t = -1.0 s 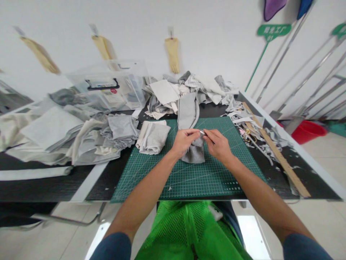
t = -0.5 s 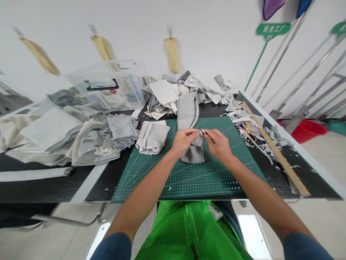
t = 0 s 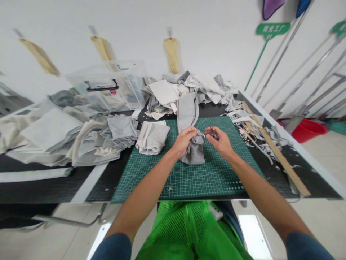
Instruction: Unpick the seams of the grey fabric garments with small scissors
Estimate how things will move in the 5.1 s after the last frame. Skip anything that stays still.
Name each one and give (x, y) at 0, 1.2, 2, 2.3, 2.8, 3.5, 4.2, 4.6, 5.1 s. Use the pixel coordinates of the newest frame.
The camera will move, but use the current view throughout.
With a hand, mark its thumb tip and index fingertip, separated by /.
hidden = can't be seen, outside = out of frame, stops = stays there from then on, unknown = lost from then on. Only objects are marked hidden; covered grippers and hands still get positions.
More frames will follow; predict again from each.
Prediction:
small scissors: (213, 134) (208, 142) (209, 139) (213, 137) (213, 134) (221, 133) (216, 134) stops
small grey fabric piece: (194, 149) (198, 157) (195, 150) (195, 151) (196, 147) (198, 145) (196, 148) (196, 148) (191, 148)
left hand: (198, 133)/(198, 134) (188, 138)/(187, 135) (194, 145)/(194, 139) (199, 141)/(194, 141) (193, 140)/(191, 133) (196, 139)/(190, 134) (199, 138)/(197, 135) (204, 140)/(202, 134) (193, 133)/(191, 136)
right hand: (206, 136)/(206, 131) (206, 144)/(204, 142) (203, 141)/(203, 137) (206, 139)/(204, 133) (205, 137)/(206, 134) (213, 140)/(209, 130) (207, 135)/(210, 137) (207, 142)/(205, 125) (205, 140)/(205, 128)

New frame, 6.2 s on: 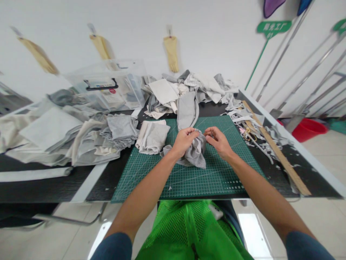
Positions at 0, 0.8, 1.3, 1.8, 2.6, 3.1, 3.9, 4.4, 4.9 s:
small scissors: (213, 135) (205, 135) (206, 135) (205, 136) (214, 135) (222, 130) hidden hidden (226, 128)
small grey fabric piece: (195, 151) (193, 153) (194, 153) (194, 154) (193, 154) (194, 150) (195, 138) stops
left hand: (200, 134)/(199, 136) (201, 134)/(200, 133) (202, 134)/(203, 132) (200, 133)/(202, 131) (202, 134)/(201, 130) (183, 134)/(186, 126) (182, 137)/(182, 134) (184, 138)/(181, 139) (179, 123)/(178, 119)
right hand: (205, 137)/(205, 133) (203, 138)/(201, 127) (203, 138)/(201, 128) (204, 138)/(200, 130) (205, 136)/(206, 130) (214, 129)/(216, 134) (219, 134)/(217, 134) (214, 137)/(215, 139) (218, 124)/(221, 132)

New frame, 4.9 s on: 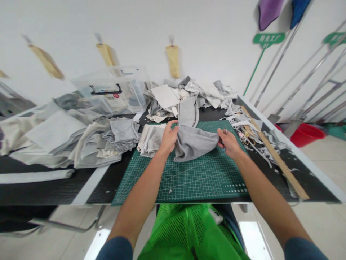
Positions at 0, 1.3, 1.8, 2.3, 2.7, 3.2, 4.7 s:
small scissors: (225, 132) (227, 133) (207, 144) (227, 131) (217, 137) (214, 138) (223, 136)
small grey fabric piece: (195, 143) (209, 154) (208, 155) (211, 148) (194, 154) (196, 156) (203, 156)
left hand: (180, 127)/(179, 123) (187, 137)/(184, 140) (197, 143)/(195, 142) unknown
right hand: (217, 128)/(221, 136) (221, 137)/(222, 138) (199, 149)/(198, 141) (217, 128)/(222, 135) (208, 141)/(210, 136) (204, 141)/(202, 138) (213, 132)/(211, 134)

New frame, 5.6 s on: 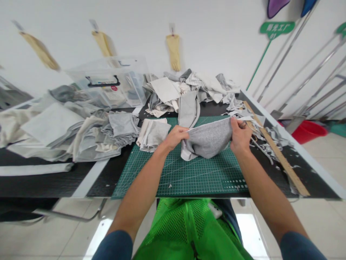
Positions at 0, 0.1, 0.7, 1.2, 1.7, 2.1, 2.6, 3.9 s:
small scissors: (243, 125) (243, 125) (244, 126) (242, 125) (221, 131) (224, 130) hidden (213, 132)
small grey fabric piece: (207, 139) (205, 139) (206, 142) (210, 145) (205, 148) (202, 147) (207, 136) (205, 155)
left hand: (189, 139)/(187, 141) (188, 136)/(187, 137) (184, 139)/(180, 140) (184, 130)/(182, 135) (192, 141)/(191, 142) (192, 135)/(188, 128) (185, 125)/(180, 115) (204, 135)/(200, 125)
right hand: (233, 118)/(231, 123) (234, 118)/(231, 123) (234, 120)/(235, 125) (232, 121)/(233, 126) (214, 129)/(215, 134) (216, 128)/(216, 133) (235, 120)/(231, 125) (205, 130)/(204, 134)

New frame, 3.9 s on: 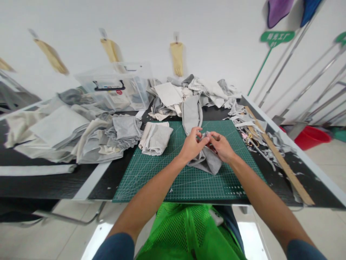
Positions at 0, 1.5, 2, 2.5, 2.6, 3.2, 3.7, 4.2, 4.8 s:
small scissors: (215, 137) hidden hidden hidden hidden (129, 129) (179, 127) (192, 130) (209, 135)
small grey fabric piece: (207, 160) (161, 134) (157, 123) (108, 120) (108, 124) (115, 127) (119, 129) stops
stack of grey and white fabric pieces: (156, 138) (156, 146) (151, 138) (107, 136) (106, 137) (115, 137) stops
large grey seamed garment: (192, 113) (192, 113) (192, 113) (192, 113) (192, 113) (192, 113) (192, 113) (194, 123) (191, 132)
left hand: (206, 139)/(202, 130) (161, 137)/(151, 134) (152, 129)/(146, 118) (98, 130)/(91, 114) (100, 133)/(93, 119) (106, 134)/(107, 129) (163, 127)/(166, 129) (192, 129)/(192, 129) (186, 140)/(184, 133)
right hand: (207, 134)/(206, 138) (165, 138)/(168, 138) (155, 135)/(157, 131) (111, 131)/(116, 120) (111, 134)/(115, 124) (128, 130)/(129, 131) (178, 130)/(180, 127) (198, 135)/(198, 140) (207, 138)/(206, 137)

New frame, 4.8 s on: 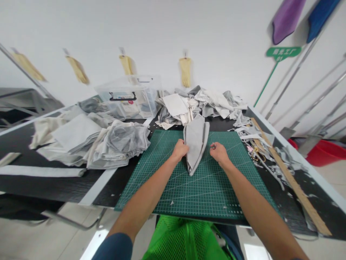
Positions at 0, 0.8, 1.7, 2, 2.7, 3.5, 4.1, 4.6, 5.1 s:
small scissors: (213, 147) (225, 144) (211, 152) (210, 151) (210, 151) (210, 152) (222, 146) (199, 160) (205, 151)
large grey seamed garment: (196, 142) (202, 139) (198, 142) (201, 145) (201, 153) (200, 163) (209, 157) (218, 158) (226, 159)
left hand: (190, 151)/(188, 144) (178, 142)/(180, 141) (177, 144)/(178, 147) (180, 145)/(178, 140) (174, 148)/(173, 149) (177, 153)/(181, 151) (178, 155)/(180, 150) (188, 149)/(187, 148) (198, 154)/(196, 145)
right hand: (211, 150)/(210, 148) (223, 146)/(224, 145) (213, 156)/(210, 155) (210, 153)/(208, 152) unknown

